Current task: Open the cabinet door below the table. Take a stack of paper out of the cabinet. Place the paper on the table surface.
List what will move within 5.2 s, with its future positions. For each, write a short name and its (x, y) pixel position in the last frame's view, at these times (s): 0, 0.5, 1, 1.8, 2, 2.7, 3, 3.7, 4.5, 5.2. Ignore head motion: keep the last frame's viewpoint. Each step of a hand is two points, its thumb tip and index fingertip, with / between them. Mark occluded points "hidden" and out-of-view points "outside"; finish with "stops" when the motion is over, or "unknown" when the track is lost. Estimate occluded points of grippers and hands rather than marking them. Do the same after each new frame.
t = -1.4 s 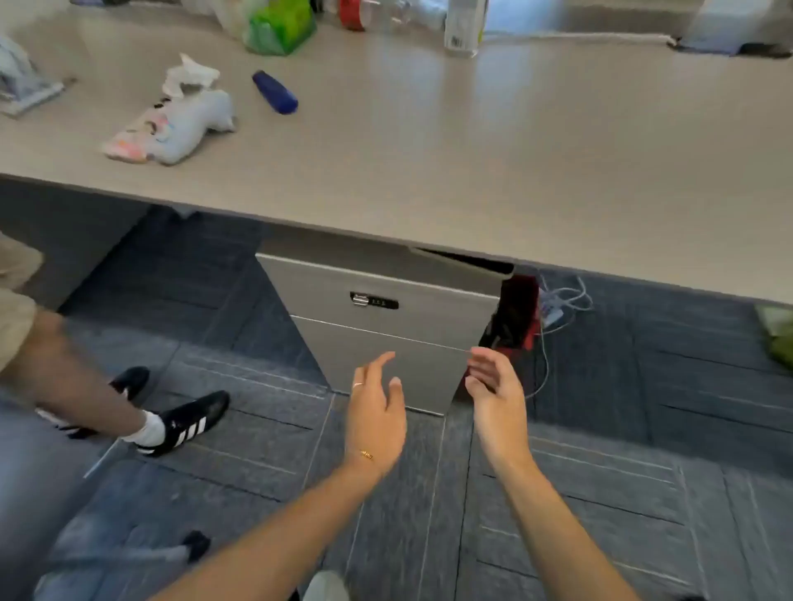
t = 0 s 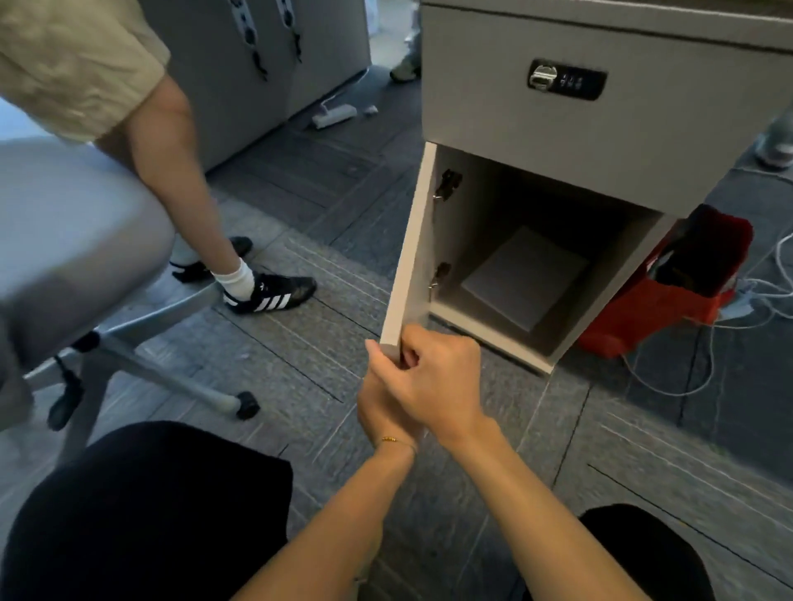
beige cabinet door: (413, 266) (392, 262) (362, 232) (362, 232) (362, 232) (362, 232) (362, 232) (362, 232) (362, 232) hidden
stack of white paper: (524, 276) (524, 276) (524, 276) (526, 274) (523, 275) (507, 298) (481, 334) (486, 365) hidden hidden
right hand: (374, 341)/(414, 371) (294, 324)/(336, 345) (454, 281)/(458, 315) (521, 322)/(532, 313) (519, 328)/(527, 316) (530, 380)/(522, 372) (524, 372)/(514, 375) (528, 393)/(530, 366) unknown

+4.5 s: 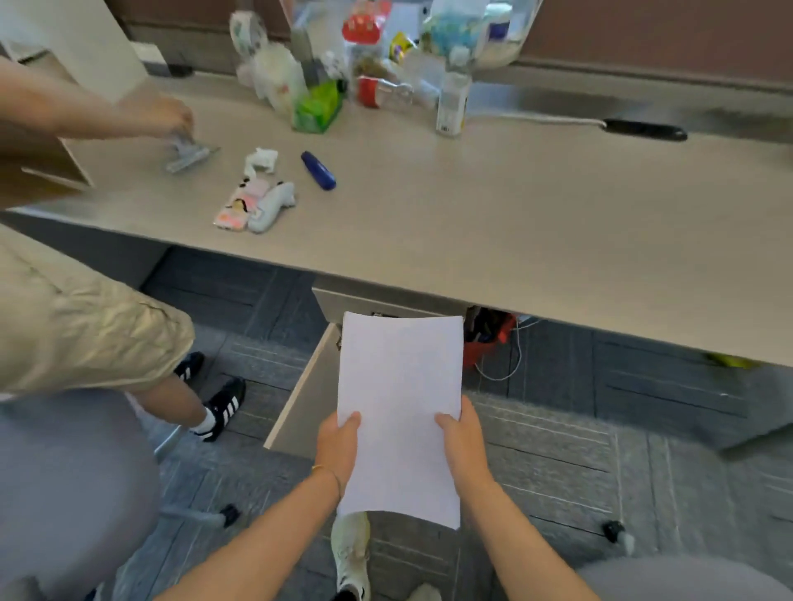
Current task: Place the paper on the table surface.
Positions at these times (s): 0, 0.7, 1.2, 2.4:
stack of white paper: (400, 415) (481, 177) (492, 142) (513, 152)
left hand: (360, 418)/(367, 412) (424, 170)/(429, 159) (441, 141)/(448, 139) (453, 164)/(462, 166)
right hand: (440, 419)/(438, 393) (532, 184)/(528, 153) (548, 156)/(531, 146) (558, 172)/(546, 164)

